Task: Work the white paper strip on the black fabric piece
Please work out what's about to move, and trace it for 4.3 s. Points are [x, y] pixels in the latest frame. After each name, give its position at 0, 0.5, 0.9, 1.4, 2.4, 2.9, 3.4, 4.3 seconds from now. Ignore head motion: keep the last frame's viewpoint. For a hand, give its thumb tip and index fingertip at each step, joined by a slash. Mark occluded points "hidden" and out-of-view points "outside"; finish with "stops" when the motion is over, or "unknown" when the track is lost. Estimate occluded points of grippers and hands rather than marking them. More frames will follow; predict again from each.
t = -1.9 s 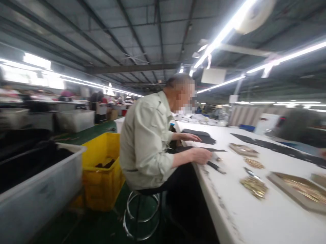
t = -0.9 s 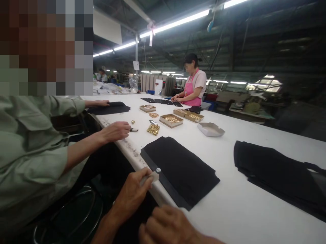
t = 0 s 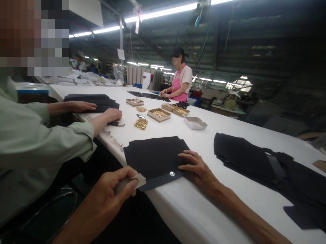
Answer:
black fabric piece with metal snap: [157, 160] [155, 167] [156, 162] stops
white paper strip: [134, 182] [157, 181] [169, 176] [167, 172] [163, 170] [159, 165] [161, 171] [158, 165]
left hand: [141, 176]/[136, 188] [159, 176]/[155, 186] [170, 173]/[169, 183] [169, 169]/[167, 179] [166, 161]/[166, 172] [165, 165]/[164, 169] [165, 171]/[164, 175] [165, 165]/[161, 171]
right hand: [186, 167]/[177, 169] [192, 157]/[180, 159] [179, 163]/[175, 165] [174, 171]/[172, 174] [168, 168]/[167, 176] [166, 162]/[162, 168] [171, 163]/[169, 162] [169, 162]/[170, 167]

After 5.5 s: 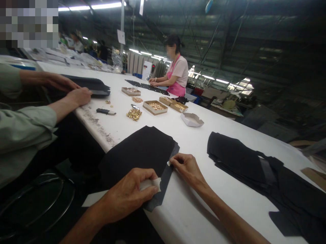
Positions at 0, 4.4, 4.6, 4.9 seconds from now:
white paper strip: [152, 184] [144, 176] [142, 174] [144, 169]
left hand: [158, 186]/[156, 192] [151, 179]/[147, 179] [148, 171]/[146, 174] [149, 165]/[148, 174]
right hand: [172, 159]/[170, 166] [159, 159]/[156, 164] [157, 160]/[150, 162] [159, 157]/[152, 159]

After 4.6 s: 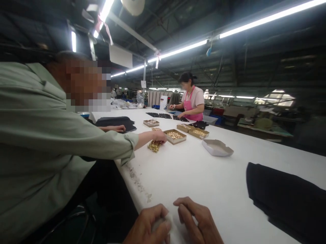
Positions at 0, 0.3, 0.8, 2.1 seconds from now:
white paper strip: [163, 224] [165, 218] [168, 222] [159, 231]
left hand: [170, 221]/[168, 225] [171, 213]/[170, 225] [174, 218]/[174, 232] [163, 226]/[166, 238]
right hand: [179, 205]/[172, 207] [181, 202]/[173, 203] [174, 213]/[174, 220] [168, 218]/[173, 235]

